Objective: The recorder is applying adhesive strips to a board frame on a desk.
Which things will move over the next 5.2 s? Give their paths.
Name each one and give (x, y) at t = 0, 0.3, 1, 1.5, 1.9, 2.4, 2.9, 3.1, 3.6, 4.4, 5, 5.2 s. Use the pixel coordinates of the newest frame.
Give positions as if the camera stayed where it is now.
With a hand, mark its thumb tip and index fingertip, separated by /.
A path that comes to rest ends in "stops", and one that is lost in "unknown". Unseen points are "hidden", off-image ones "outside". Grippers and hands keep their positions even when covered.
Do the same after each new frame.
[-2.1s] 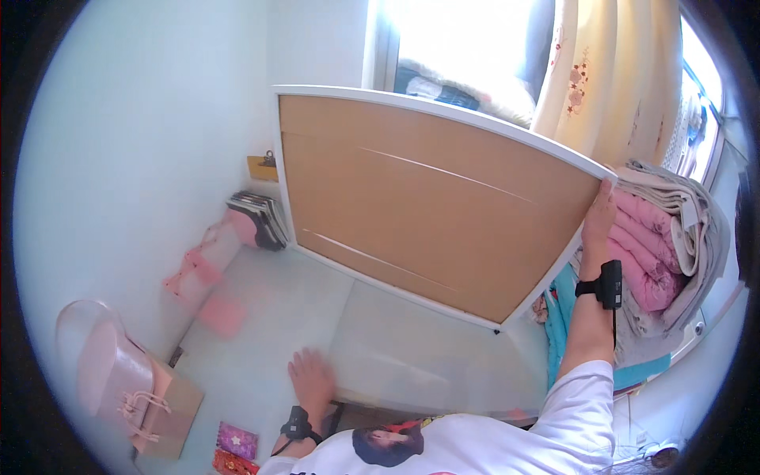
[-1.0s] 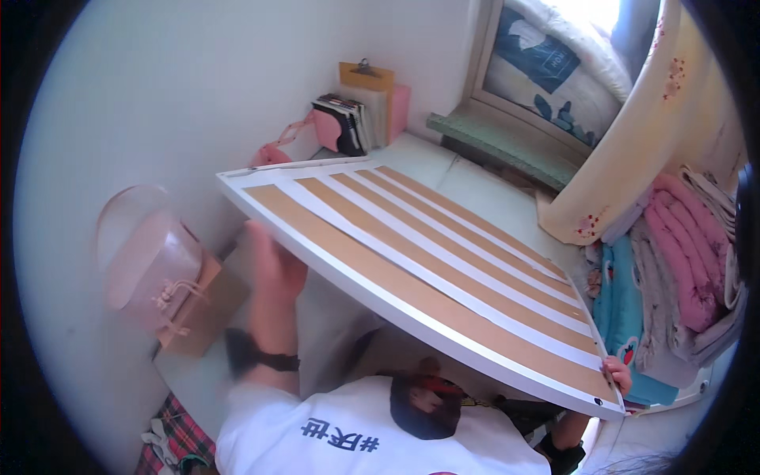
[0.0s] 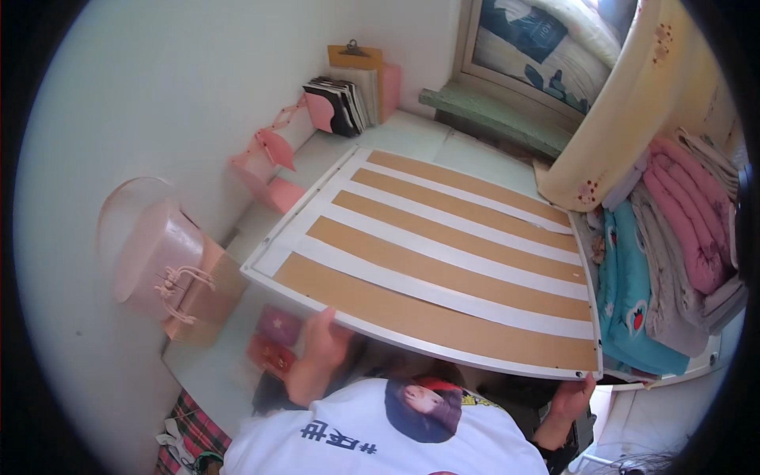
white-framed brown board: (437, 252) (470, 258) (475, 274) (457, 268) (446, 264) (446, 261) (449, 258) (453, 261) (464, 265) (468, 276) stops
left hand: (329, 307)/(341, 294) (332, 321)/(339, 309) (339, 329)/(344, 332) (329, 339)/(328, 346) (318, 339)/(310, 335) (285, 289)/(277, 284) (288, 283)/(282, 284) (286, 283)/(283, 282) (276, 288)/(277, 287) stops
right hand: (590, 376)/(589, 358) (571, 374)/(575, 356) (556, 372)/(551, 365) (545, 380)/(556, 367) (545, 381)/(551, 371) (546, 380)/(551, 377) (548, 376)/(553, 375) (549, 376)/(554, 373) (545, 375)/(550, 371) (542, 376)/(544, 378) stops

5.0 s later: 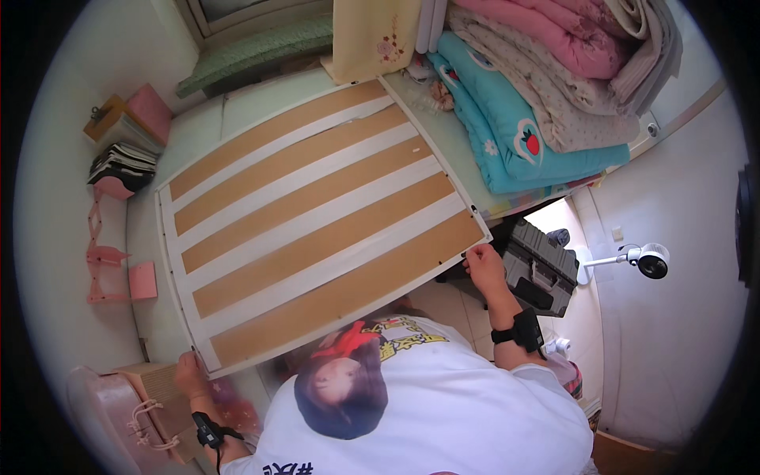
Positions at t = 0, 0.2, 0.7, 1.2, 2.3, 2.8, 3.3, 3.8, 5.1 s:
white-framed brown board: (315, 220) (314, 219) (311, 219) (312, 220) (283, 224) (286, 220) (287, 218) (289, 216) (288, 206)
left hand: (194, 357)/(194, 356) (196, 357)/(193, 356) (197, 356)/(193, 353) (197, 357)/(193, 352) (200, 357)/(200, 357) (201, 355)/(201, 356) (197, 341)/(195, 341) (193, 329)/(203, 337) (182, 326)/(195, 334)
right hand: (470, 251)/(470, 254) (470, 251)/(472, 251) (473, 247)/(476, 245) (480, 212)/(481, 209) (487, 209)/(487, 208) (486, 212)/(485, 212) (482, 207)/(486, 210) (486, 204)/(485, 211) (497, 203)/(491, 213)

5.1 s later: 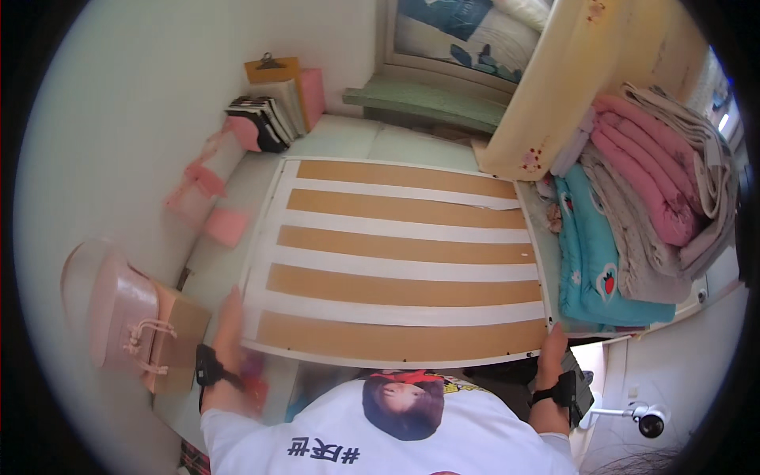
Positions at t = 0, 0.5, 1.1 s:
left hand: (235, 287)/(239, 300) (231, 273)/(237, 287) (239, 274)/(241, 280)
right hand: (558, 322)/(548, 329) (554, 330)/(544, 335) (546, 332)/(544, 336)

